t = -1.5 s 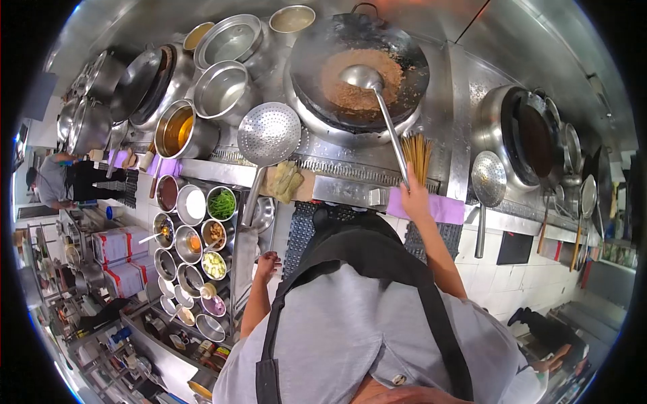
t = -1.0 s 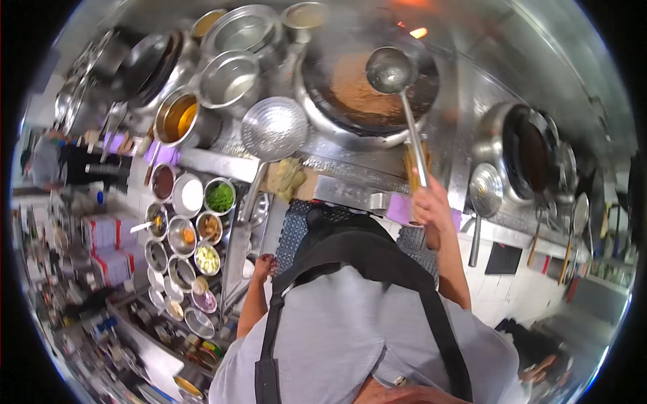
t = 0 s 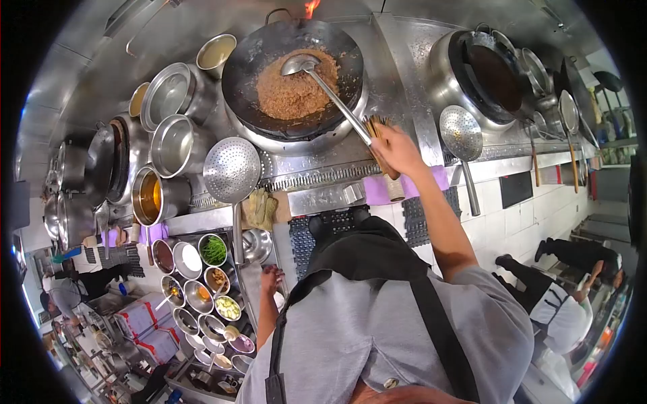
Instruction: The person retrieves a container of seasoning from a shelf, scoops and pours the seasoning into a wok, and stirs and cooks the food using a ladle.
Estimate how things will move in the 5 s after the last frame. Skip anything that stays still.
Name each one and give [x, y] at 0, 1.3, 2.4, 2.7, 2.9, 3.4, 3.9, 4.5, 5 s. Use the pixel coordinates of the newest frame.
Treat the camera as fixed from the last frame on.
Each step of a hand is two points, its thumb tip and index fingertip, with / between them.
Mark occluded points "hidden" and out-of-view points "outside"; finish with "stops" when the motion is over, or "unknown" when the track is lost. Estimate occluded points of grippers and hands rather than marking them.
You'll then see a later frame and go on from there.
steel ladle with wooden grip: hidden hidden [592, 135] [592, 135] [592, 135] [592, 135] [591, 132] [608, 136] [607, 136]
left hand: [277, 266]/[277, 266] [363, 247]/[363, 248] [484, 208]/[482, 210] [488, 211]/[487, 213] [487, 214]/[486, 216] [503, 206]/[503, 206] [524, 238]/[522, 237] [513, 274]/[509, 274] [476, 295]/[472, 293]
right hand: [375, 143]/[378, 123] [540, 163]/[538, 165] [514, 273]/[512, 274] [548, 242]/[545, 241] [571, 221]/[569, 220] [598, 186]/[596, 190] [599, 152]/[600, 144] [603, 152]/[602, 150] [600, 175]/[598, 167]

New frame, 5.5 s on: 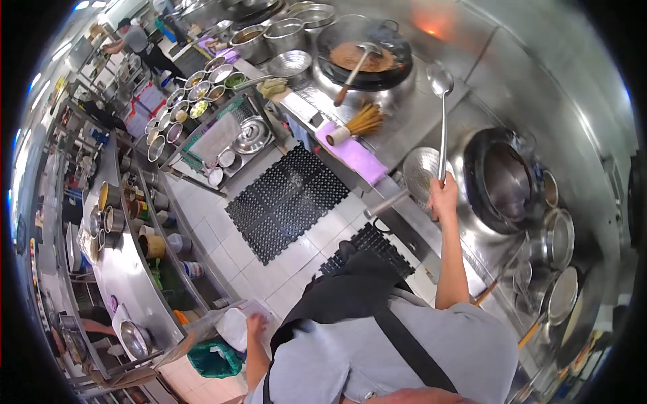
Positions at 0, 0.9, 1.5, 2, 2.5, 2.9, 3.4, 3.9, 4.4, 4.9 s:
steel ladle with wooden grip: [444, 131] [235, 26] [234, 27] [222, 23] [224, 4] outside [311, 1] [334, 2] [327, 8] [348, 56]
left hand: [262, 312]/[264, 311] [182, 195]/[184, 196] [204, 209]/[207, 211] [189, 175]/[191, 176] [199, 168]/[201, 171] [211, 156]/[213, 158] [219, 166]/[222, 168] [225, 163]/[227, 166] [232, 143]/[234, 144] [230, 156]/[232, 158]
right hand: [434, 178]/[436, 174] [250, 41]/[248, 42] [248, 39]/[251, 39] [240, 35]/[240, 37] [256, 25]/[253, 26] [296, 41]/[303, 41] [343, 40]/[345, 39] [375, 65]/[378, 66] [355, 90]/[370, 83] [354, 143]/[371, 137]

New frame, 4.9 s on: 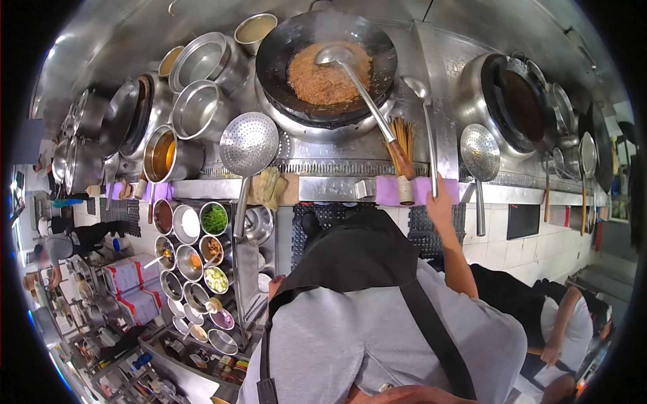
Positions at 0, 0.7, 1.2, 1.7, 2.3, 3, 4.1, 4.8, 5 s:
steel ladle with wooden grip: [366, 99] [362, 93] [358, 93] [341, 85] [386, 102] [349, 99] [373, 110] [371, 71] [348, 77]
steel ladle with wooden grip: [430, 136] [426, 153] stops
left hand: [284, 275]/[286, 274] [288, 272]/[290, 271] [287, 280]/[288, 279] [287, 273]/[288, 270] [289, 275]/[292, 275] [290, 219]/[294, 220] [318, 115]/[321, 121] stops
right hand: [431, 191]/[440, 172] [378, 132]/[382, 113] [366, 126]/[369, 107] [365, 114]/[361, 91] [419, 140]/[413, 114] [368, 138]/[370, 113] [391, 164]/[398, 139] [372, 99]/[377, 89] [358, 101]/[359, 85]

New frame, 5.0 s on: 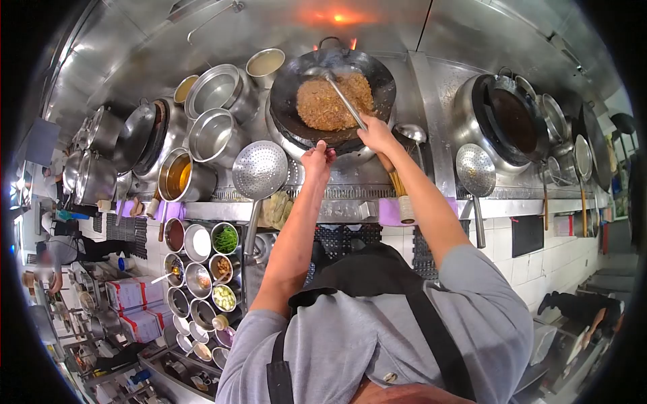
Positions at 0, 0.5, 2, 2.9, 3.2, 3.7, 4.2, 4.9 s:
steel ladle with wooden grip: [350, 108] [367, 130] [449, 170] stops
steel ladle with wooden grip: [421, 164] [421, 164] [429, 176] [415, 179] stops
black wok with minced meat sauce: [333, 97] [333, 96] [340, 97] [342, 99] [339, 95] [339, 88] [337, 85] [334, 82]
left hand: [322, 139]/[324, 146] [324, 139]/[326, 144] [329, 237]/[329, 238] [334, 145]/[334, 141] [331, 141]/[329, 138] [332, 128]/[331, 125] stops
right hand: [359, 128]/[360, 114] [388, 187]/[392, 162] [427, 222]/[434, 212] [377, 226]/[373, 228] stops

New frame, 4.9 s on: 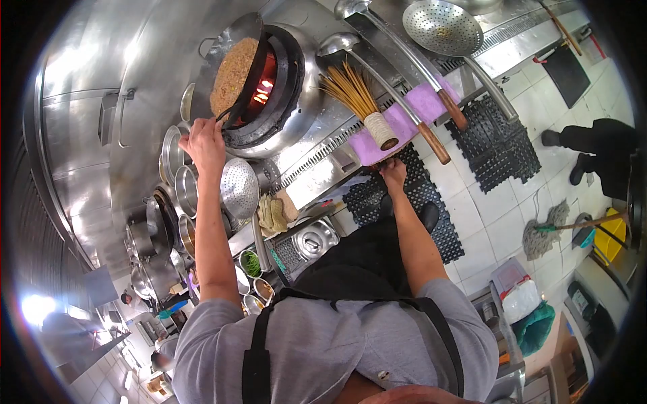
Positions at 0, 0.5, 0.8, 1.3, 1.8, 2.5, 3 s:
steel ladle with wooden grip: [385, 86] [385, 86] [385, 86] [383, 53] [584, 114] [562, 14] [543, 2]
left hand: [218, 125]/[215, 120] [227, 128]/[223, 125] [250, 135]/[243, 127] [394, 220]/[401, 202] [529, 199]/[533, 179] [577, 86]/[573, 80] unknown
right hand: [389, 160]/[387, 163] [387, 172]/[388, 174] [426, 134]/[427, 120] [454, 159]/[457, 126] [600, 220]/[606, 201] unknown

